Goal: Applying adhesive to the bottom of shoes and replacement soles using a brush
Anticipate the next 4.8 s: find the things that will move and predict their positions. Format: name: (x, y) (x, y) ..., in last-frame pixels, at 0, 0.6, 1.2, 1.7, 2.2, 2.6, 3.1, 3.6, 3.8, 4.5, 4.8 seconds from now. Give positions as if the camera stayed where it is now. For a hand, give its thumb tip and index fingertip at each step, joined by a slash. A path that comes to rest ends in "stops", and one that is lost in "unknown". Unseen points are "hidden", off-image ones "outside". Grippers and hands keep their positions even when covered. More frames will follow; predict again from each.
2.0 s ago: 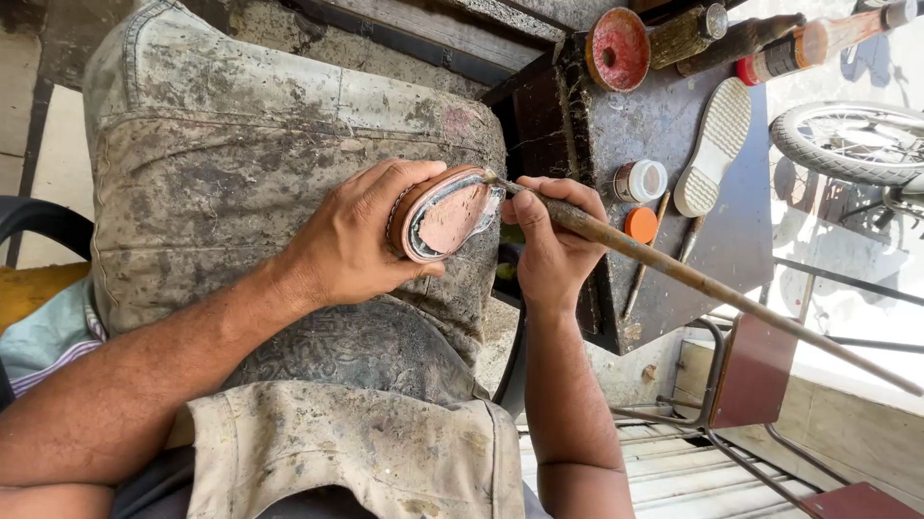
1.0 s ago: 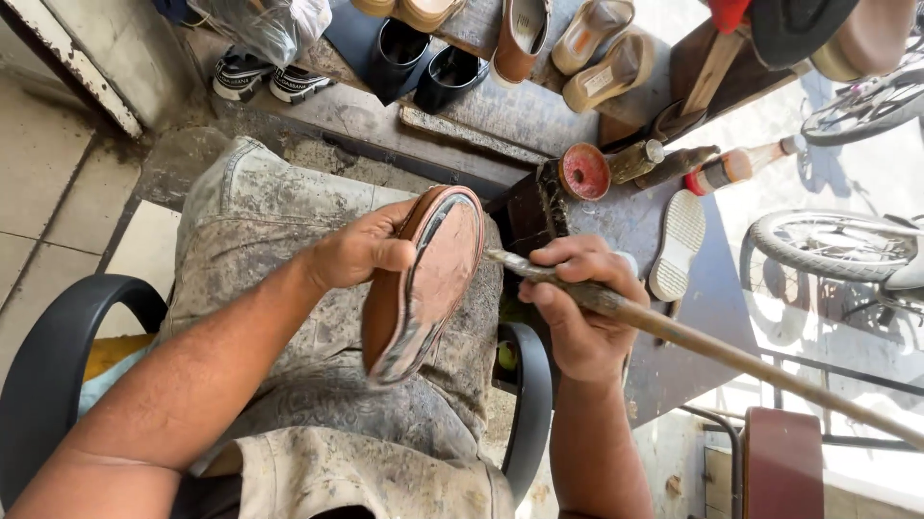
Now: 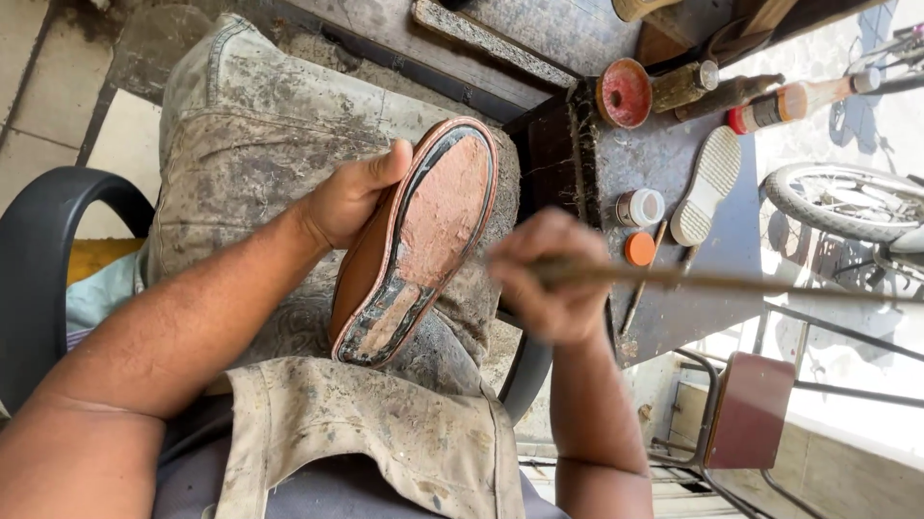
brown leather shoe: (417, 242) (427, 255) (413, 242) (394, 232) (407, 228) (407, 224) (457, 252) (450, 260) (452, 261) (444, 264) (438, 257)
long wooden glue brush: (693, 281) (726, 193) (622, 331) (853, 285) (777, 241) (767, 261) (734, 272) (724, 286) (738, 284) (754, 228) (736, 271)
left hand: (415, 147)/(457, 188) (433, 173)/(475, 198) (401, 153)/(448, 181) (370, 130)/(422, 143) (371, 143)/(418, 156) (376, 135)/(415, 143) (484, 155)/(509, 197) (497, 147)/(528, 179) (491, 160)/(526, 180) (480, 156)/(524, 168) (458, 155)/(502, 159)
right hand: (487, 266)/(510, 263) (561, 139)/(598, 131) (446, 318)/(467, 319) (712, 217)/(719, 202) (667, 216)/(676, 208) (691, 222)/(706, 220) (729, 267)/(678, 254) (570, 215)/(595, 211) (583, 208)/(612, 202) (599, 169)/(625, 167) (552, 234)/(577, 237)

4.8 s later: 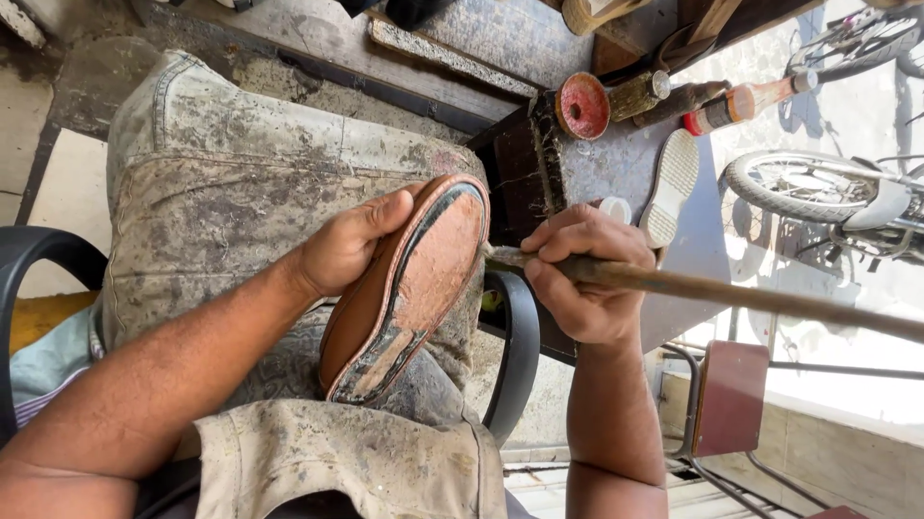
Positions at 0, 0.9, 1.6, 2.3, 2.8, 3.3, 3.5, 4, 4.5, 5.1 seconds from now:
brown leather shoe: (409, 291) (412, 300) (411, 297) (391, 271) (390, 283) (407, 268) (412, 279) (420, 276) (410, 289) (407, 288)
long wooden glue brush: (700, 290) (606, 378) (680, 212) (641, 279) (785, 257) (744, 253) (756, 264) (696, 288) (622, 310) (619, 335)
left hand: (420, 188)/(466, 188) (426, 201)/(469, 206) (424, 194)/(458, 207) (367, 177)/(425, 191) (361, 213)/(406, 226) (420, 200)/(447, 213) (438, 214)/(455, 244) (447, 205)/(467, 220) (442, 212)/(464, 217) (438, 216)/(465, 210)
right hand: (520, 262)/(546, 264) (448, 313)/(470, 323) (531, 176)/(561, 169) (509, 260)/(535, 262) (664, 202)/(676, 189) (637, 228)/(644, 221) (651, 229)/(664, 223) (670, 245)/(674, 262) (485, 270)/(511, 262) (472, 270)/(499, 267)

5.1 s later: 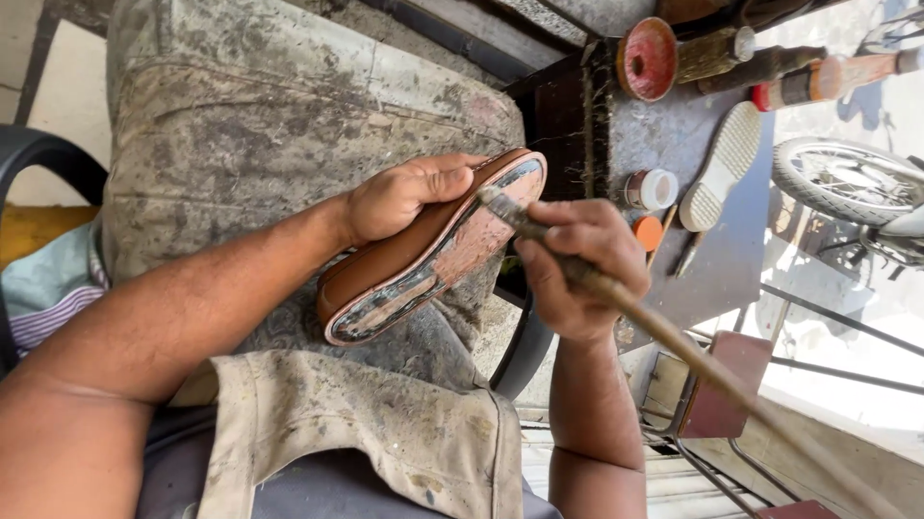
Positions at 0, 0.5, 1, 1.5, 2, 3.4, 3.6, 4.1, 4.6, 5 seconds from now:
brown leather shoe: (432, 249) (433, 250) (434, 244) (424, 235) (432, 245) (431, 241) (427, 246) (417, 225) (419, 239) (417, 237)
long wooden glue brush: (671, 337) (625, 366) (741, 295) (582, 388) (744, 274) (615, 276) (767, 278) (766, 341) (813, 280) (815, 264)
left hand: (477, 174)/(506, 170) (475, 174)/(500, 169) (469, 168)/(501, 164) (435, 155)/(472, 152) (447, 171)/(485, 163) (464, 162)/(487, 163) (457, 166)/(487, 156) (432, 193)/(456, 175) (427, 201)/(452, 195) (411, 198)/(435, 238)
right hand: (512, 242)/(542, 242) (503, 268)/(518, 275) (606, 201)/(633, 200) (481, 308)/(501, 316) (630, 176)/(676, 183) (500, 217)/(542, 232) (657, 148)/(677, 165) (700, 249)/(719, 244) (699, 221)/(712, 211) (702, 208)/(716, 205)

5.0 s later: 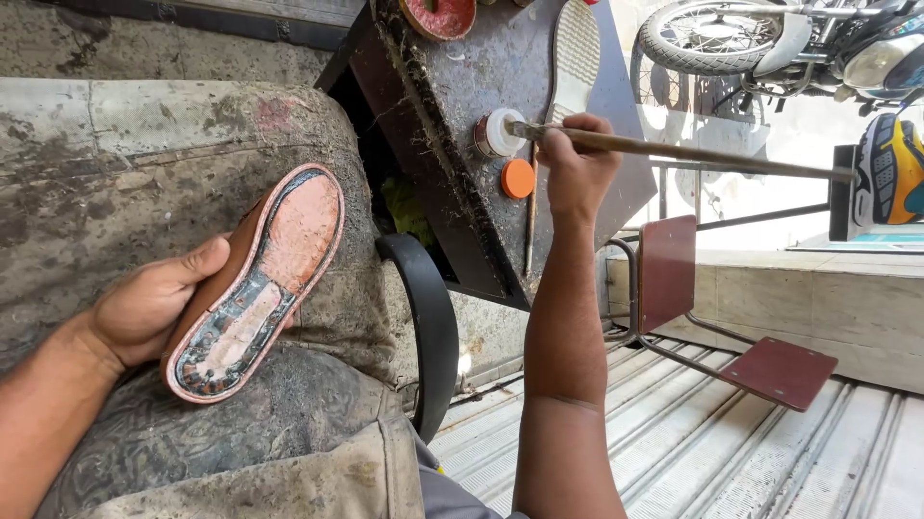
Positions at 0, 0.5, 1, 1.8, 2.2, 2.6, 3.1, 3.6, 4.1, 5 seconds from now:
brown leather shoe: (256, 283) (275, 262) (263, 269) (255, 279) (257, 278) (267, 271) (273, 270) (264, 273) (255, 274) (270, 272)
long wooden glue brush: (671, 151) (551, 252) (440, 286) (478, 192) (468, 153) (429, 363) (351, 411) (384, 351) (456, 295) (516, 171)
left hand: (220, 245)/(284, 272) (251, 233)/(273, 220) (245, 237)/(270, 220) (249, 245)/(275, 229) (251, 245)/(277, 225) (258, 236)/(277, 215) (257, 244)/(276, 223) (255, 243)/(277, 226) (244, 243)/(273, 226) (253, 243)/(276, 228)
right hand: (551, 131)/(562, 124) (522, 225)/(518, 219) (299, 295)/(321, 272) (332, 187)/(343, 179) (338, 171)/(358, 163) (242, 361)/(258, 346) (201, 378)/(219, 374) (268, 288)/(284, 292) (296, 284)/(311, 292) (352, 202)/(363, 197)

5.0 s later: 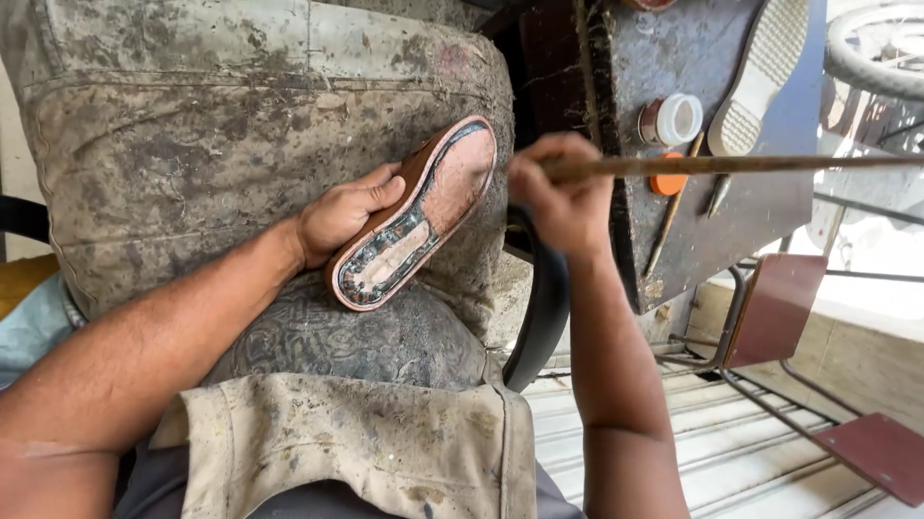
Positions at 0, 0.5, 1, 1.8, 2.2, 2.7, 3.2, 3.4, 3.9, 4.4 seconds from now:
brown leather shoe: (413, 215) (408, 211) (413, 213) (380, 166) (352, 137) (404, 166) (405, 178) (403, 177) (409, 180) (407, 172)
long wooden glue brush: (700, 166) (661, 202) (631, 179) (877, 156) (845, 171) (664, 244) (633, 234) (616, 280) (639, 273) (648, 240)
left hand: (408, 185)/(425, 174) (405, 180)/(420, 170) (415, 182)/(425, 168) (267, 260)/(345, 133) (321, 215)/(284, 90) (376, 233)/(354, 132) (386, 228)/(365, 144) (389, 220)/(369, 149) (388, 230)/(370, 153) (396, 225)/(378, 142)
right hand: (511, 164)/(521, 161) (505, 170)/(514, 167) (490, 136)/(503, 134) (720, 124)/(729, 109) (744, 128)/(761, 123) (657, 229)/(566, 216) (470, 175)/(498, 166) (412, 219)/(444, 207) (456, 192)/(482, 191) (440, 217)/(459, 216)

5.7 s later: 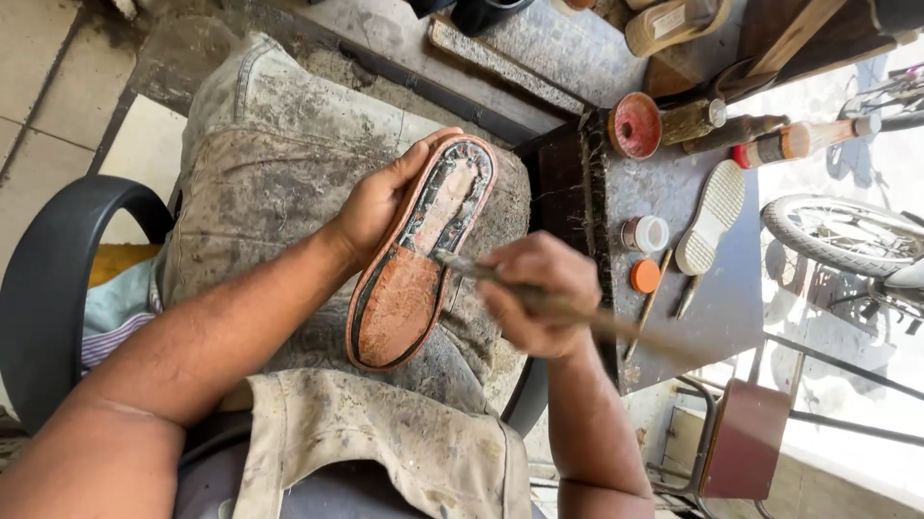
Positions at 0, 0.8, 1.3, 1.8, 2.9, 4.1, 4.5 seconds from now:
brown leather shoe: (422, 252) (440, 261) (439, 268) (433, 259) (454, 268) stops
long wooden glue brush: (585, 317) (693, 276) (684, 263) (672, 381) (789, 299) (619, 358) (678, 299)
left hand: (427, 146)/(464, 131) (460, 163)/(488, 147) (462, 166)/(487, 149) (439, 159)/(475, 142) (466, 239)/(476, 261) (478, 240)/(474, 261) (475, 240)/(476, 259)
right hand: (478, 285)/(497, 282) (536, 212)/(554, 213) (511, 205)/(528, 215) (497, 271)/(517, 293) (691, 255)/(702, 254) (518, 266)/(520, 269) (575, 235)/(586, 234)

